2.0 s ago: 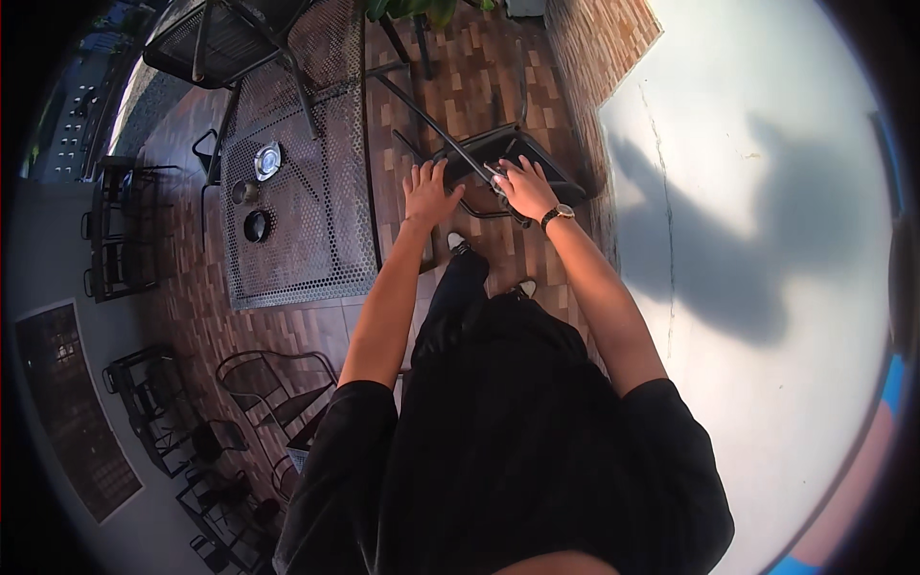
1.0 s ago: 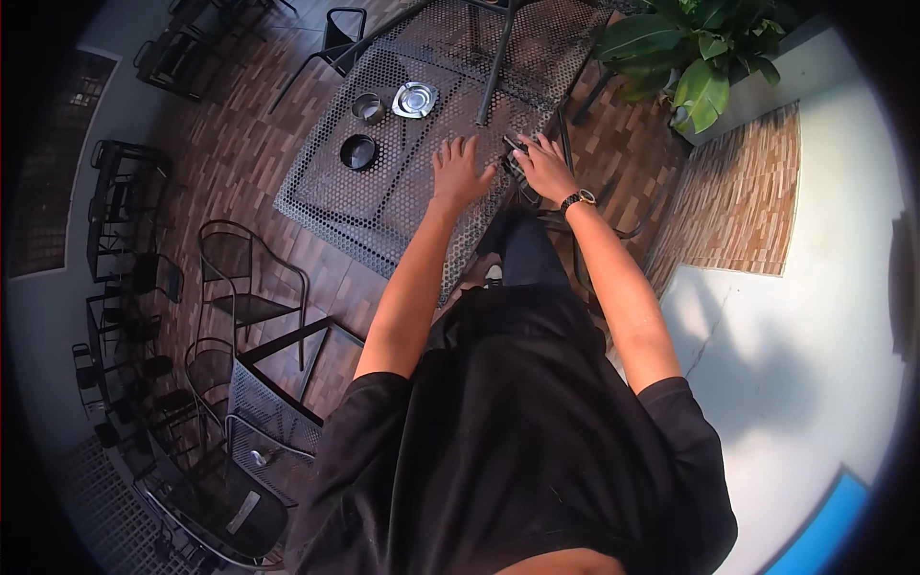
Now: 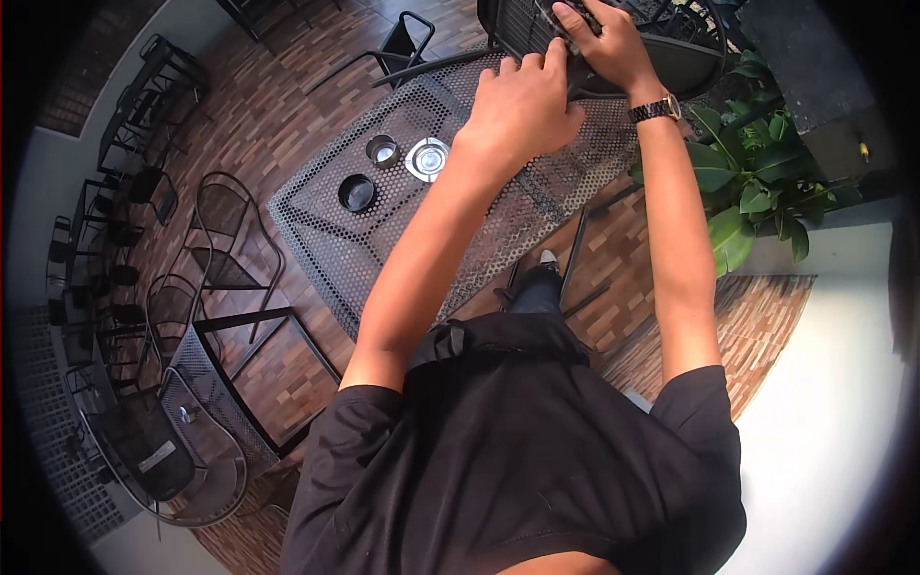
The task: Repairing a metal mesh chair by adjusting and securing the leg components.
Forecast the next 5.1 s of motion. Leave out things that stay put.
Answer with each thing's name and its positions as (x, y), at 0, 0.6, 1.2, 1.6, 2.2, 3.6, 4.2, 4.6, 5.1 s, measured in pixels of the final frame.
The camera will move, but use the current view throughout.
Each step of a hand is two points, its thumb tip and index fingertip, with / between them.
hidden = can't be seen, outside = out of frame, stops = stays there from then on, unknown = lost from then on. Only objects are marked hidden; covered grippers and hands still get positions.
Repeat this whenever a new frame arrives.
dark checkered cloth: (569, 20) (642, 8) (623, 1) outside (658, 0) (632, 5) (679, 21) (689, 31) (685, 30)
left hand: (568, 104)/(548, 40) (632, 58)/(604, 50) (624, 53)/(597, 46) (634, 46)/(602, 45) (637, 28)/(626, 48) (605, 23)/(603, 43) (632, 34)/(615, 47) (626, 42)/(606, 52) (622, 36)/(607, 48)
right hand: (560, 4)/(574, 10) (635, 18)/(645, 10) (624, 4)/(629, 8) outside/(635, 4) (667, 18)/(660, 10) (634, 14)/(635, 6) (680, 28)/(676, 16) (689, 32)/(686, 22) (684, 28)/(678, 15)

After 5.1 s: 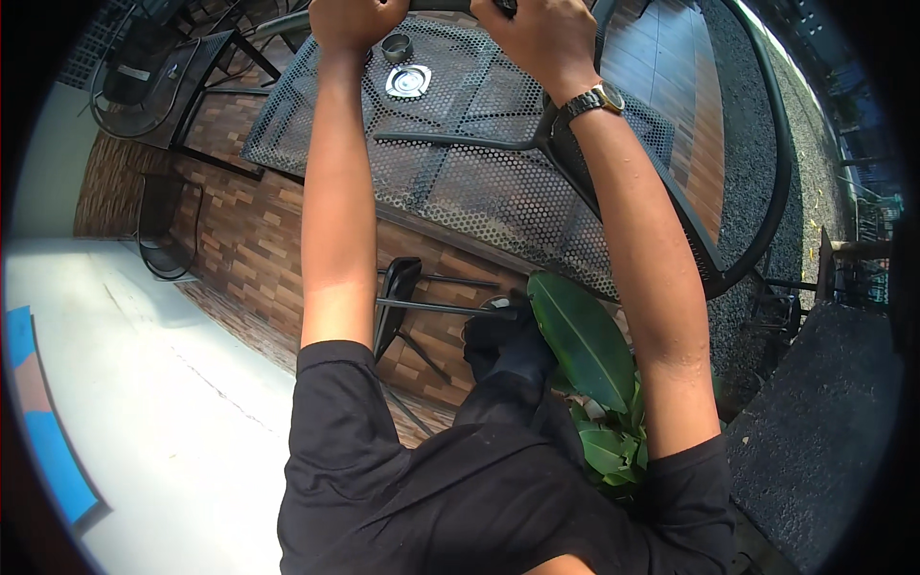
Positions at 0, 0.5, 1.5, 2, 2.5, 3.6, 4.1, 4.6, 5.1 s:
dark checkered cloth: (503, 6) outside outside outside outside outside (491, 4) outside outside
left hand: outside outside outside/(351, 2) outside/(349, 1) outside/(346, 1) outside (457, 7)/outside (441, 1)/outside (439, 1)/outside
right hand: outside outside outside outside outside outside (490, 7)/outside outside outside

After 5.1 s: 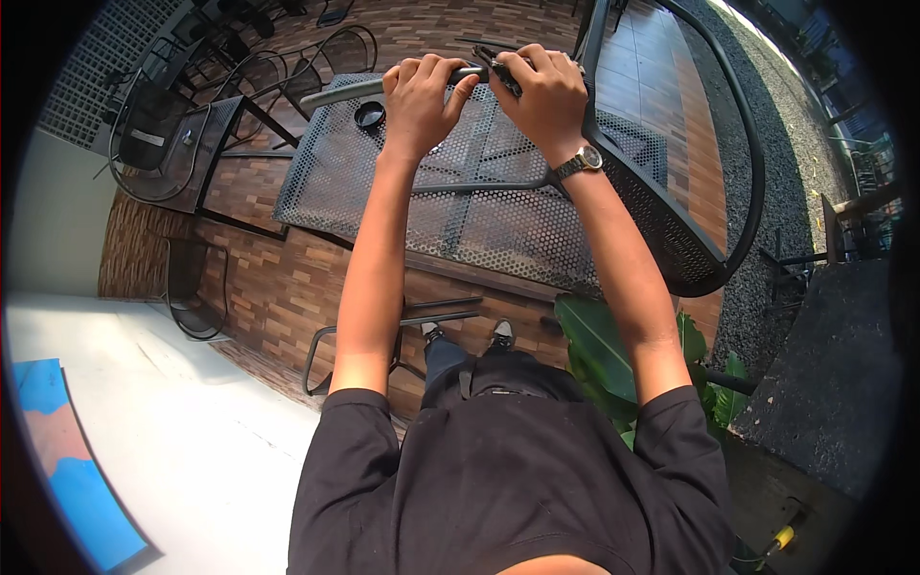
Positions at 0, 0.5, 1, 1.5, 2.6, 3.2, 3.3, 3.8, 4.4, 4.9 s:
dark checkered cloth: (499, 72) (519, 74) (509, 85) (496, 81) (466, 82) (503, 86) (498, 86) (493, 87) (495, 85) (484, 79)
left hand: (477, 80)/(459, 65) (458, 78)/(455, 69) (456, 85)/(458, 77) (457, 88)/(448, 76) (428, 85)/(415, 75) (443, 80)/(433, 72) stops
right hand: (496, 72)/(506, 60) (509, 75)/(515, 62) (505, 91)/(507, 69) (498, 86)/(508, 75) (461, 76)/(468, 57) (502, 91)/(499, 66) (498, 91)/(492, 65) (496, 89)/(489, 65) (496, 90)/(492, 65) (487, 86)/(481, 58)

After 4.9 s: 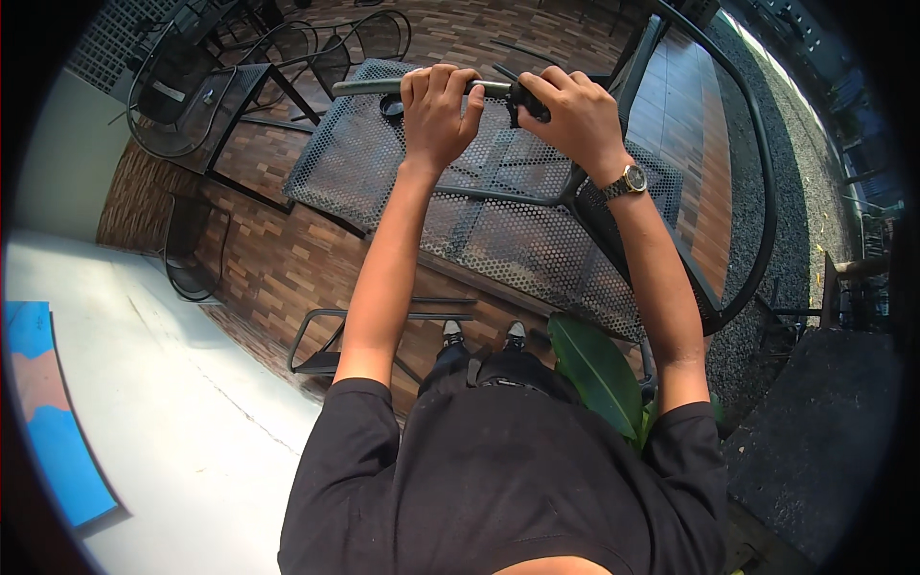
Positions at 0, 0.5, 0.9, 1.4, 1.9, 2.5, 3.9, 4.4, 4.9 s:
dark checkered cloth: (525, 101) (514, 97) (525, 103) (552, 107) (486, 98) (557, 106) (469, 90) (451, 82) (424, 87)
left hand: (483, 91)/(474, 81) (479, 87)/(476, 73) (455, 91)/(444, 74) (446, 89)/(437, 80) (446, 90)/(435, 81) (436, 93)/(429, 85) (429, 95)/(429, 83) (406, 95)/(405, 80) (392, 99)/(391, 78)
right hand: (526, 107)/(526, 79) (516, 102)/(519, 76) (520, 107)/(530, 84) (548, 109)/(550, 86) (485, 105)/(492, 80) (546, 108)/(554, 91) (463, 95)/(484, 88) (446, 74)/(470, 79) (420, 83)/(442, 81)

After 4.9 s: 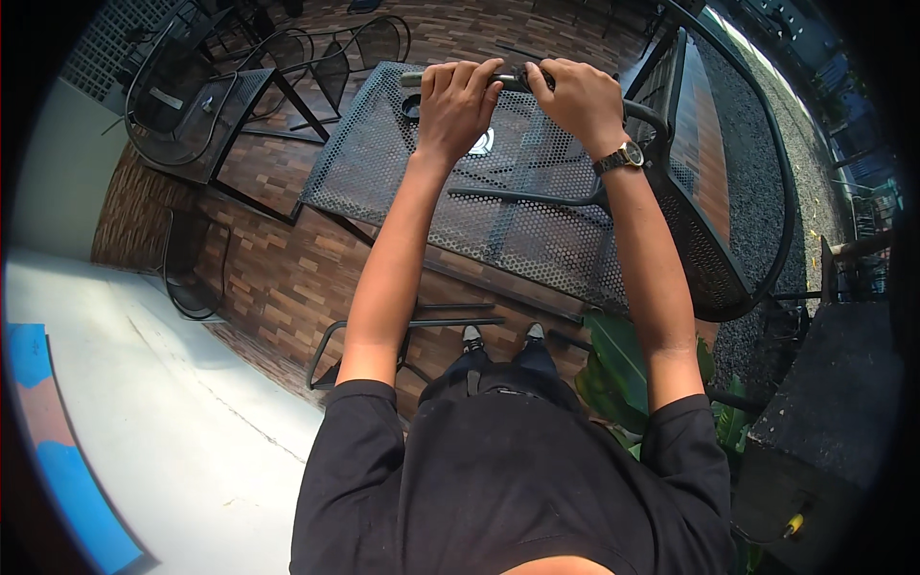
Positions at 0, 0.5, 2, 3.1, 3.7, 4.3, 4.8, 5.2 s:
dark checkered cloth: (529, 78) (528, 78) (460, 88) (475, 80) (478, 87) (455, 76) (470, 84) (482, 74)
left hand: (501, 84)/(499, 63) (493, 83)/(494, 64) (444, 72)/(445, 55) (473, 45)/(466, 47) (471, 51)/(455, 57) (457, 49)/(443, 57) (462, 48)/(453, 51) (478, 62)/(465, 56)
right hand: (529, 73)/(545, 74) (529, 73)/(541, 72) (505, 97)/(515, 77) (512, 84)/(522, 72) (510, 86)/(522, 75) (501, 89)/(512, 78) (510, 83)/(521, 72) (510, 78)/(520, 67)

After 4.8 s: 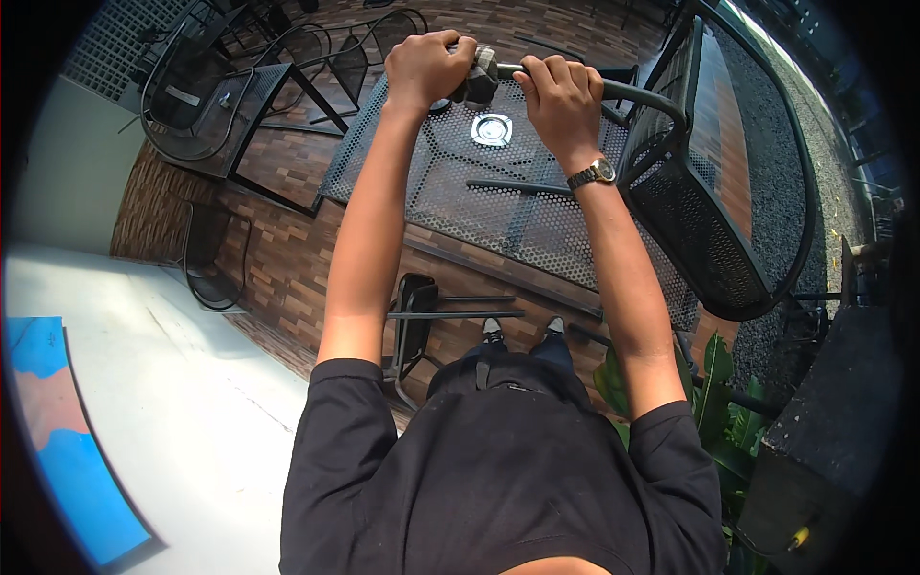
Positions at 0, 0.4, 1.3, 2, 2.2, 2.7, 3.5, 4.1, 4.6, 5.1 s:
dark checkered cloth: (479, 76) (488, 66) (514, 78) (608, 98) (603, 105) (655, 109) (624, 108) (465, 94) (411, 106) (408, 165)
left hand: (467, 40)/(459, 44) (483, 53)/(470, 48) (506, 54)/(487, 54) (609, 54)/(600, 55) (609, 54)/(595, 55) (657, 52)/(631, 79) (622, 56)/(600, 78) (449, 46)/(446, 65) (385, 82)/(392, 74) (398, 164)/(382, 148)
right hand: (518, 74)/(529, 62) (518, 69)/(528, 56) (537, 81)/(532, 58) (616, 88)/(613, 50) (614, 80)/(611, 55) (665, 74)/(665, 82) (634, 70)/(633, 72) (462, 58)/(479, 59) (416, 90)/(394, 75) (421, 154)/(414, 145)

